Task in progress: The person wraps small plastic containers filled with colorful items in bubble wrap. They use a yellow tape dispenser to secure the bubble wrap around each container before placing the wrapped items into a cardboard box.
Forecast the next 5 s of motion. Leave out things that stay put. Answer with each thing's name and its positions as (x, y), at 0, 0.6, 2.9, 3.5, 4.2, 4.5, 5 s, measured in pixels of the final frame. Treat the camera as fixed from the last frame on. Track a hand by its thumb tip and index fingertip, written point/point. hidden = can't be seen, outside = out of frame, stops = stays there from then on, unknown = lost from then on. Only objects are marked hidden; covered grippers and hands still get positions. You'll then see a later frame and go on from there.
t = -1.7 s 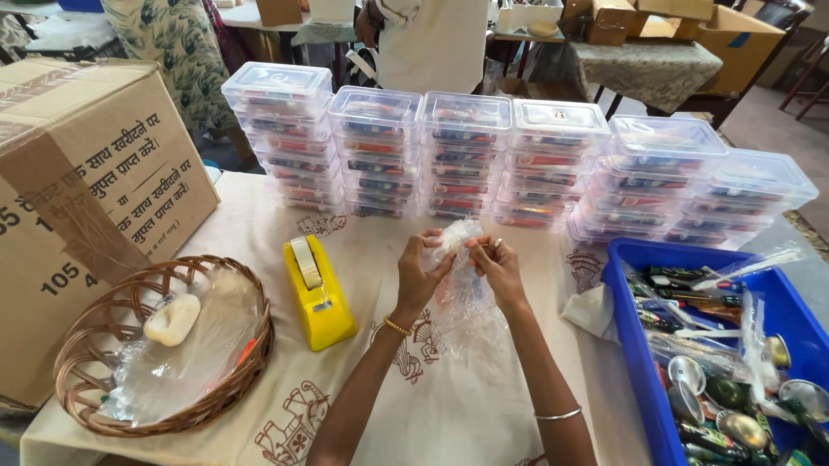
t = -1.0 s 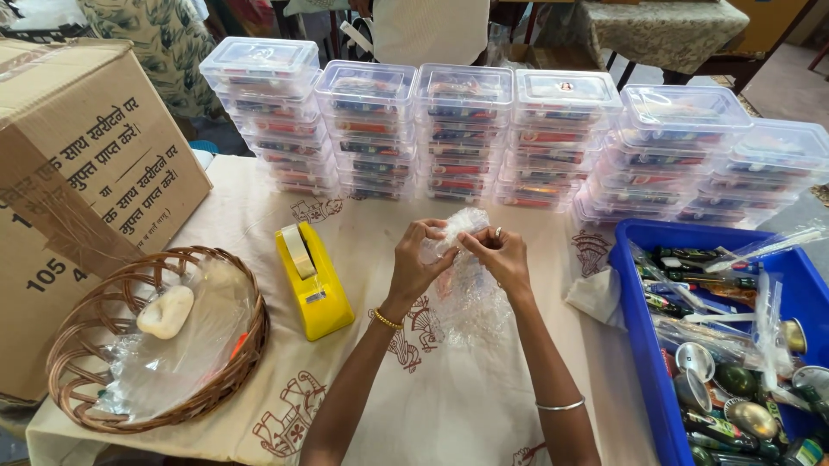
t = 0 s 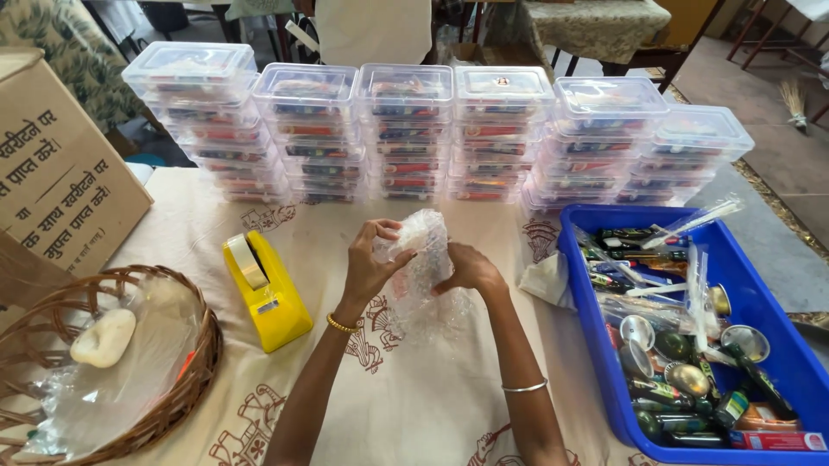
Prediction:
bubble-wrapped plastic container: (420, 259) (441, 268) (429, 244) (427, 238) (414, 242) stops
left hand: (414, 252)/(392, 239) (445, 295)/(434, 236) (422, 264)/(403, 227) (413, 259)/(403, 214) (412, 243)/(405, 213) (419, 247)/(404, 205) (416, 236)/(409, 221)
right hand: (434, 295)/(439, 248) (435, 282)/(433, 245) (223, 407)/(162, 418) (484, 208)/(476, 198) (425, 238)/(427, 211) (418, 225)/(431, 215) (455, 210)/(462, 199)

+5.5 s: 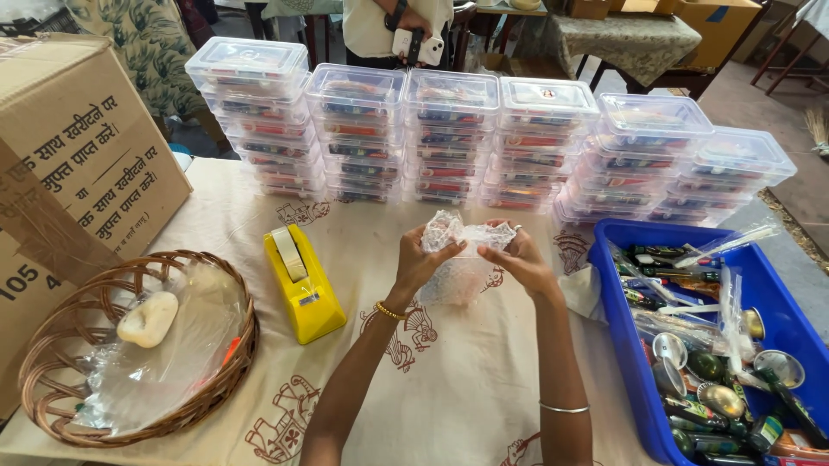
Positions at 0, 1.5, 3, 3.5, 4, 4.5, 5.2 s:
bubble-wrapped plastic container: (459, 258) (463, 255) (456, 266) (454, 260) (453, 254) (454, 252) (445, 238)
left hand: (462, 243)/(456, 232) (451, 241)/(441, 223) (459, 251)/(452, 220) (452, 243)/(436, 211) (454, 230)/(443, 216) (453, 237)/(437, 217) (451, 236)/(427, 214)
right hand: (480, 255)/(486, 226) (475, 239)/(479, 231) (475, 242)/(471, 227) (464, 245)/(461, 239) (463, 252)/(455, 240) (475, 251)/(468, 245) (461, 279)/(466, 270)

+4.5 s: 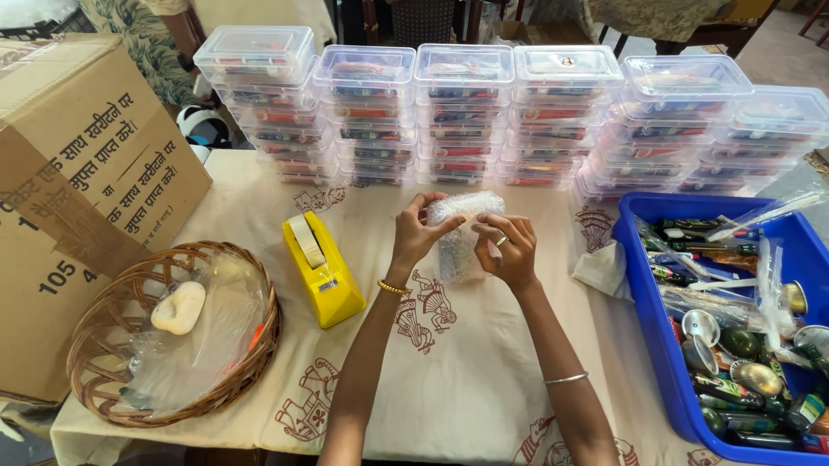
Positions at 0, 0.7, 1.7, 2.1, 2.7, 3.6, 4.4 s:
bubble-wrapped plastic container: (462, 233) (454, 219) (482, 231) (485, 232) (485, 229) (462, 214) (440, 222)
yellow tape dispenser: (321, 269) (321, 269) (303, 259) (305, 253) (311, 269) stops
left hand: (461, 218)/(445, 197) (460, 217)/(436, 195) (508, 239)/(488, 212) (510, 244)/(494, 215) (502, 235)/(485, 210) (471, 218)/(449, 197) (430, 204)/(420, 178)
right hand: (484, 232)/(477, 225) (467, 261)/(473, 251) (311, 301)/(350, 236) (324, 270)/(338, 238) (323, 232)/(327, 233) (316, 226)/(326, 238) (339, 261)/(350, 270)

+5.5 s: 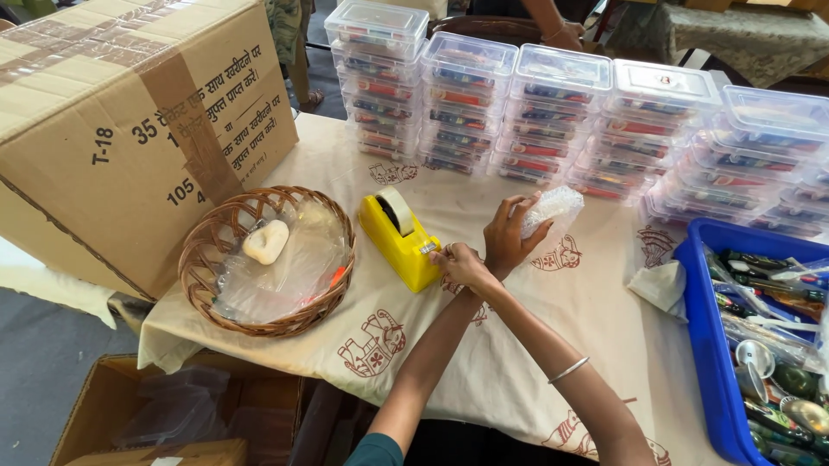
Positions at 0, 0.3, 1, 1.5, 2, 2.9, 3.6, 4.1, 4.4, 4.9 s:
bubble-wrapped plastic container: (549, 220) (550, 219) (542, 217) (538, 219) (540, 220) (537, 222) (542, 238) (551, 209) (576, 200) (548, 196)
left hand: (550, 220)/(536, 193) (551, 222)/(537, 195) (545, 215)/(532, 186) (545, 218)/(532, 188) (542, 221)/(531, 189) (535, 225)/(528, 191) (547, 230)/(536, 200) (508, 189)/(501, 174) (536, 208)/(512, 182) (517, 204)/(492, 178)
right hand: (428, 252)/(439, 266) (433, 256)/(442, 264) (592, 210)/(594, 200) (554, 213)/(572, 199) (553, 212)/(572, 214) (541, 222)/(543, 201) (540, 250)/(560, 211) (562, 234)/(579, 198) (566, 221)/(557, 208) (599, 227)/(643, 201)

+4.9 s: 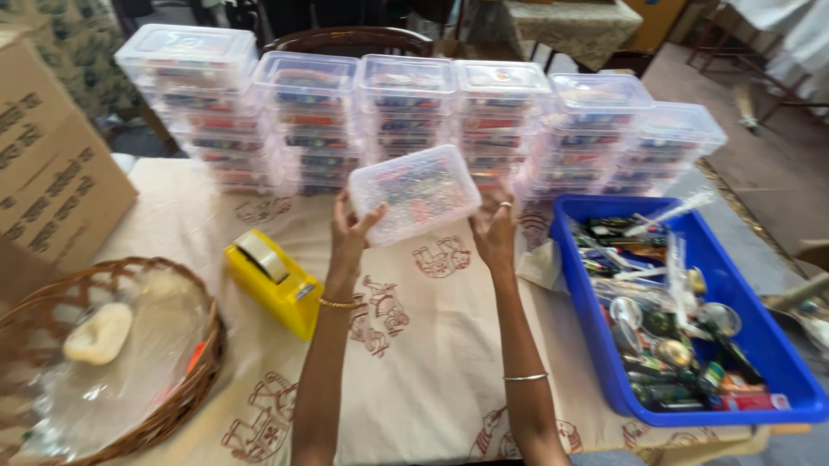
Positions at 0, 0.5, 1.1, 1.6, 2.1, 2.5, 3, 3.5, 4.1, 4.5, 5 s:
bubble-wrapped plastic container: (414, 194) (447, 215) (486, 222) (482, 222) (486, 215) stops
clear plastic container of colorful items: (677, 129) (677, 129) (677, 129) (677, 129) (677, 129) (677, 129) (677, 129) (681, 114) (675, 104) (457, 276) (434, 277)
left hand: (384, 210)/(357, 187) (404, 226)/(390, 216) (419, 254)/(406, 237) (423, 258)/(418, 244) (432, 259)/(432, 254) (433, 259)/(432, 253) (431, 258)/(430, 249) (432, 259)/(430, 251) (432, 265)/(430, 256) (407, 245)/(406, 231) (376, 241)/(378, 239)
right hand: (467, 213)/(497, 181) (488, 210)/(490, 214) (518, 226)/(532, 234) (504, 229)/(511, 252) (609, 171)/(631, 153) (586, 169)/(614, 148) (668, 162)/(684, 124) (643, 152)/(666, 121) (641, 134)/(671, 109) (448, 300)/(433, 286) (410, 317)/(409, 282)

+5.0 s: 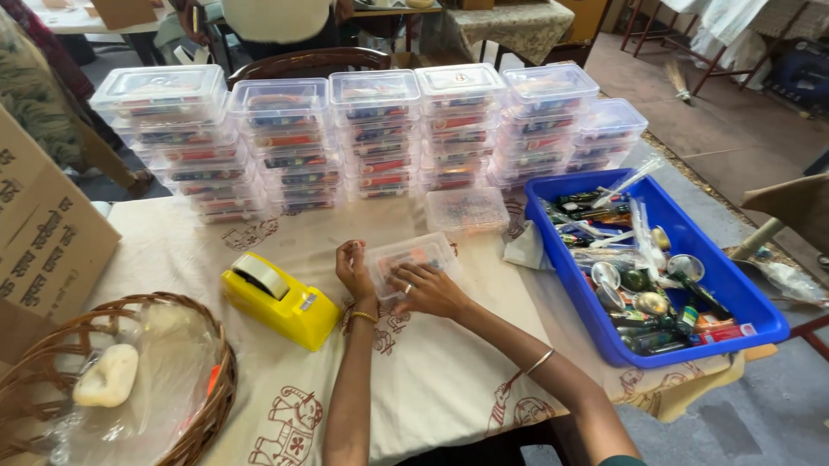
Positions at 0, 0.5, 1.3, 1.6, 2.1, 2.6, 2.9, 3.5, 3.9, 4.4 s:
clear plastic container of colorful items: (409, 264) (410, 264) (404, 258) (384, 264) (374, 266) (364, 270) (368, 272) (354, 299) stops
bubble wrap sheet: hidden hidden hidden hidden outside outside outside outside outside (388, 196)
left hand: (354, 244)/(356, 242) (368, 249)/(366, 243) (373, 243)/(370, 235) (342, 226)/(342, 220) outside outside outside outside outside outside
right hand: (395, 307)/(389, 275) (548, 203)/(560, 192) (417, 276)/(414, 241) (408, 256)/(406, 239) (393, 253)/(392, 235) (382, 255)/(382, 236) (386, 256)/(386, 238) outside (193, 400)/(179, 405) (396, 190)/(395, 173)

